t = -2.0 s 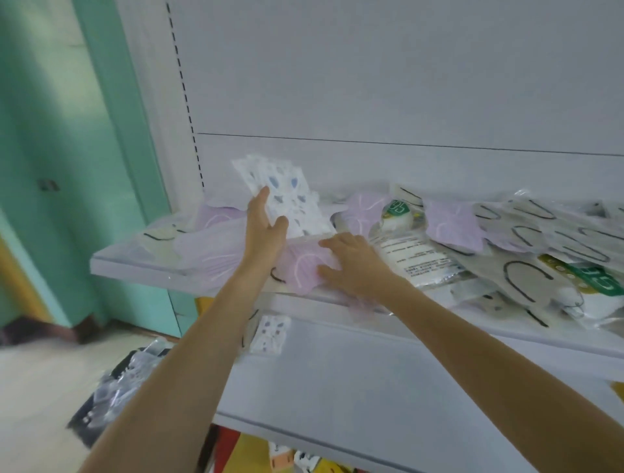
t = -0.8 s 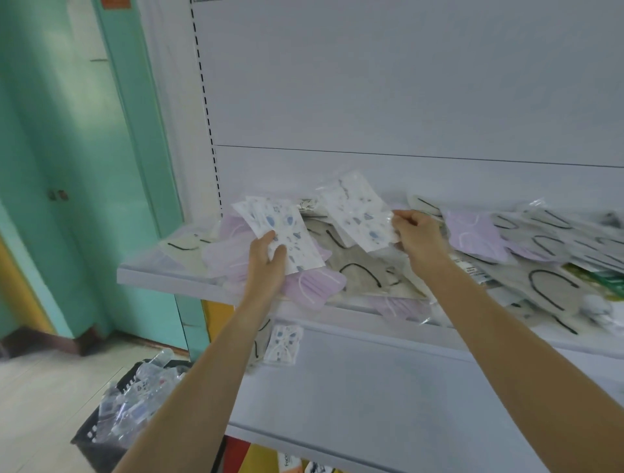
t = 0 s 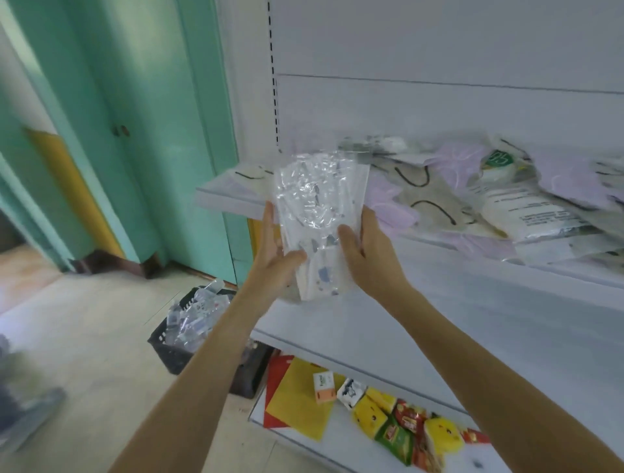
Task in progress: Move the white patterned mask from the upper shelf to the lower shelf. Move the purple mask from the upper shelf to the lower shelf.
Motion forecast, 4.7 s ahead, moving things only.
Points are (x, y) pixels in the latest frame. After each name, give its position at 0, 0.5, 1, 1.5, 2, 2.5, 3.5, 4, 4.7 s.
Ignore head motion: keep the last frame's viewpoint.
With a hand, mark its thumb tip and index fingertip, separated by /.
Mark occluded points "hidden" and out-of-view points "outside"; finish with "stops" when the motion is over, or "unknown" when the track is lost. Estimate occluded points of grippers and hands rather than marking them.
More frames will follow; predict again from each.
stack of white patterned masks: (320, 222) (299, 324) (340, 303) (328, 278) stops
stack of purple masks: (390, 207) (390, 207) (390, 207) (390, 207) (390, 207) (390, 207) (266, 218) (286, 232) (229, 202)
left hand: (304, 252)/(278, 194) (286, 318)/(287, 310) (311, 318)/(300, 317) (299, 291)/(296, 283) (279, 300)/(284, 295) (312, 241)/(324, 234) (234, 223)/(239, 190) (246, 204)/(263, 206) (203, 212)/(197, 183)
right hand: (342, 224)/(346, 203) (318, 314)/(316, 323) (345, 318)/(346, 312) (332, 282)/(337, 287) (316, 307)/(324, 298) (331, 211)/(326, 204) (310, 222)/(316, 198) (304, 242)/(285, 236) (333, 167)/(330, 167)

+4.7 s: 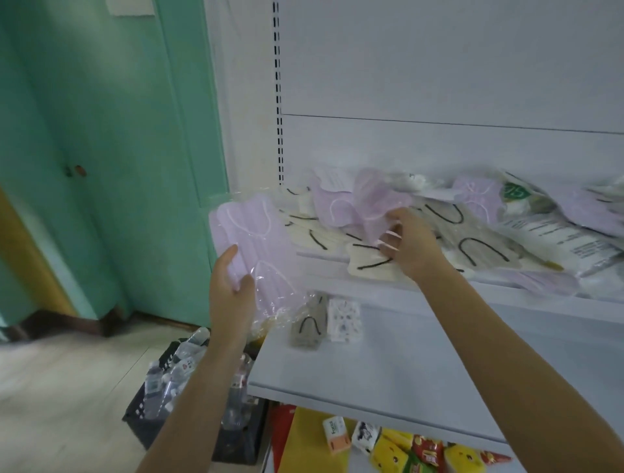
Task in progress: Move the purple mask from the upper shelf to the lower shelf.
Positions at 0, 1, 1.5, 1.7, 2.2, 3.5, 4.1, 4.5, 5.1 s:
stack of purple masks: (258, 256) (279, 219) (301, 213) (303, 214) (302, 220) (296, 217) (278, 230) (277, 382) (391, 338)
left hand: (247, 274)/(236, 241) (265, 232)/(258, 203) (283, 214)/(280, 199) (284, 202)/(285, 201) (279, 229)/(278, 206) (287, 224)/(276, 198) (268, 243)/(254, 208) (270, 387)/(263, 361) (376, 350)/(371, 337)
right hand: (387, 214)/(388, 215) (335, 229)/(347, 206) (372, 187)/(368, 187) (315, 226)/(315, 231) (341, 195)/(350, 181) (391, 178)/(381, 160) (311, 257)/(313, 219) (298, 406)/(312, 360) (406, 372)/(409, 349)

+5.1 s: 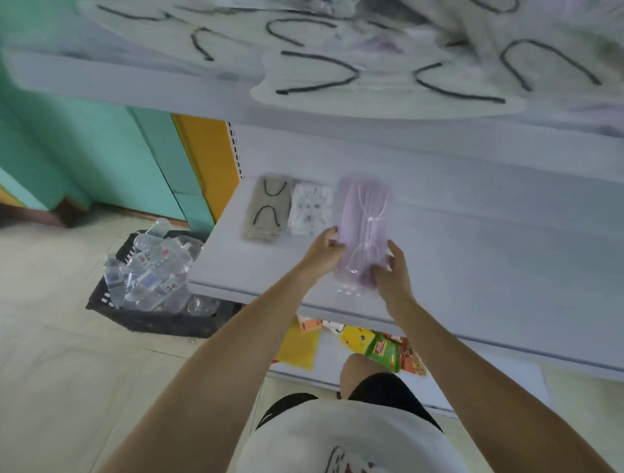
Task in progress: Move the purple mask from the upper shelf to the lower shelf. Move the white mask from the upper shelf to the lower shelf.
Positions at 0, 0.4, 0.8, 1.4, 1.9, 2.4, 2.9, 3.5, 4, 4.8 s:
stack of purple masks: (363, 232) (353, 222) (350, 229) stops
stack of white masks with black loops: (388, 86) (388, 86) (388, 86) (388, 86) (388, 86) (223, 46) (77, 105) (110, 105) (129, 113) (245, 74)
left hand: (341, 247)/(338, 231) (323, 243)/(312, 233) (302, 252)/(295, 240) (223, 175)/(245, 159) (209, 68)/(214, 18) outside outside (36, 91)/outside outside/(49, 15) (201, 35)/outside
right hand: (376, 272)/(385, 246) (361, 248)/(370, 230) (364, 269)/(379, 250) (257, 204)/(251, 195) outside outside (225, 33)/(223, 41) (247, 58)/(288, 4) (145, 48)/(154, 62) (414, 87)/(407, 70)

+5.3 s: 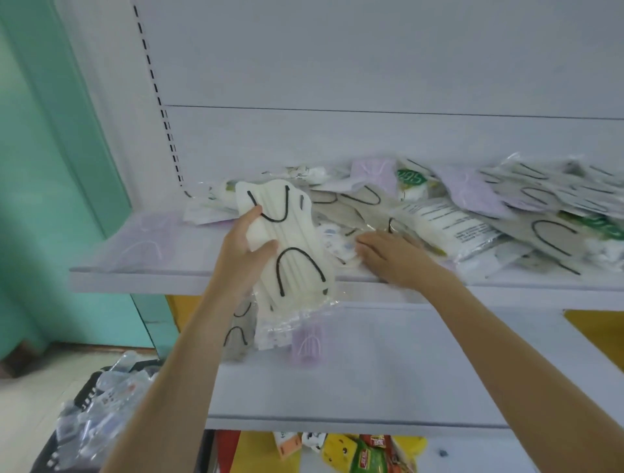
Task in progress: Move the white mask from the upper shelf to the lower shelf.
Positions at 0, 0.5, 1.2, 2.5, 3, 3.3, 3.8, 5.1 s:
stack of white masks with black loops: (286, 246) (254, 269) (244, 267) (261, 261) (261, 263) (214, 333) (267, 394) (343, 338)
left hand: (274, 240)/(260, 205) (238, 261)/(225, 224) (233, 258)/(221, 217) (259, 262)/(241, 225) (243, 230)/(263, 228) (198, 316)/(176, 255) (266, 384)/(270, 374) (277, 398)/(275, 383)
right hand: (358, 244)/(354, 242) (322, 273)/(315, 254) (319, 280)/(338, 232) (334, 307)/(322, 320) (301, 306)/(288, 285) (248, 349)/(267, 299) (296, 431)/(298, 402) (328, 436)/(320, 404)

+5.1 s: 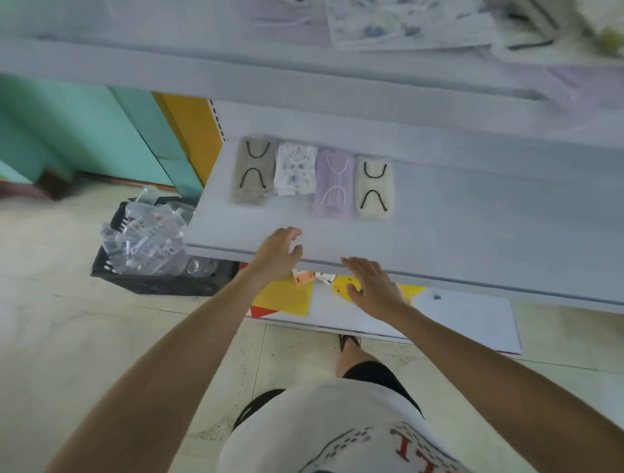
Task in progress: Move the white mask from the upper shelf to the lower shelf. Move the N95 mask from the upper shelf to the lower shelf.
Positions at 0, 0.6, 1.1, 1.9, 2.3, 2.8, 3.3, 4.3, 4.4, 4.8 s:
left hand: (300, 244)/(298, 229) (190, 51)/(217, 25) (239, 33)/(242, 29) outside outside outside outside outside outside outside
right hand: (349, 281)/(344, 253) (291, 132)/(263, 94) (316, 60)/(345, 28) outside outside outside outside outside outside outside

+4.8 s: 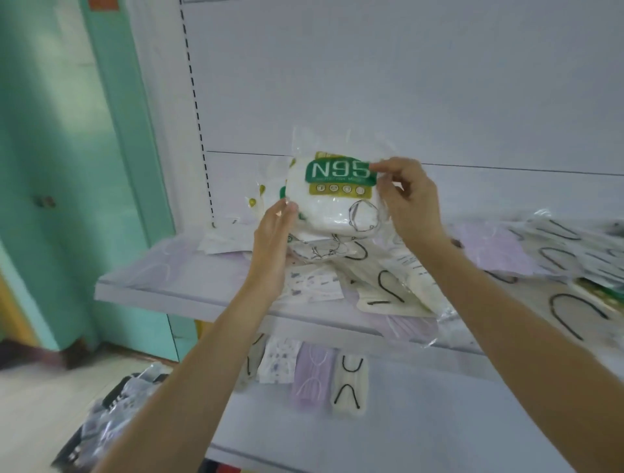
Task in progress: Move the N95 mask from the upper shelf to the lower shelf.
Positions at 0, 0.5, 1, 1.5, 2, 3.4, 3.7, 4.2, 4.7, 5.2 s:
stack of N95 mask packs: (330, 200) (241, 335) outside (418, 417) (412, 378) (401, 370) stops
N95 mask pack: (424, 285) (424, 285) (424, 285) (424, 285) (424, 285) (424, 285) (424, 285) (424, 285) (469, 277) (466, 272)
left hand: (294, 202)/(296, 196) (212, 398)/(202, 325) outside (411, 422)/(387, 395) (402, 396)/(401, 372) (394, 448)/(390, 418) (400, 460)/(404, 430) (481, 334)/(476, 287) (432, 268)/(432, 262) (430, 249)/(434, 263)
right hand: (383, 180)/(375, 169) (261, 377)/(280, 317) outside (423, 434)/(433, 406) (415, 405)/(423, 370) (430, 455)/(417, 414) (455, 452)/(436, 413) (570, 333)/(557, 305) outside outside/(621, 301)

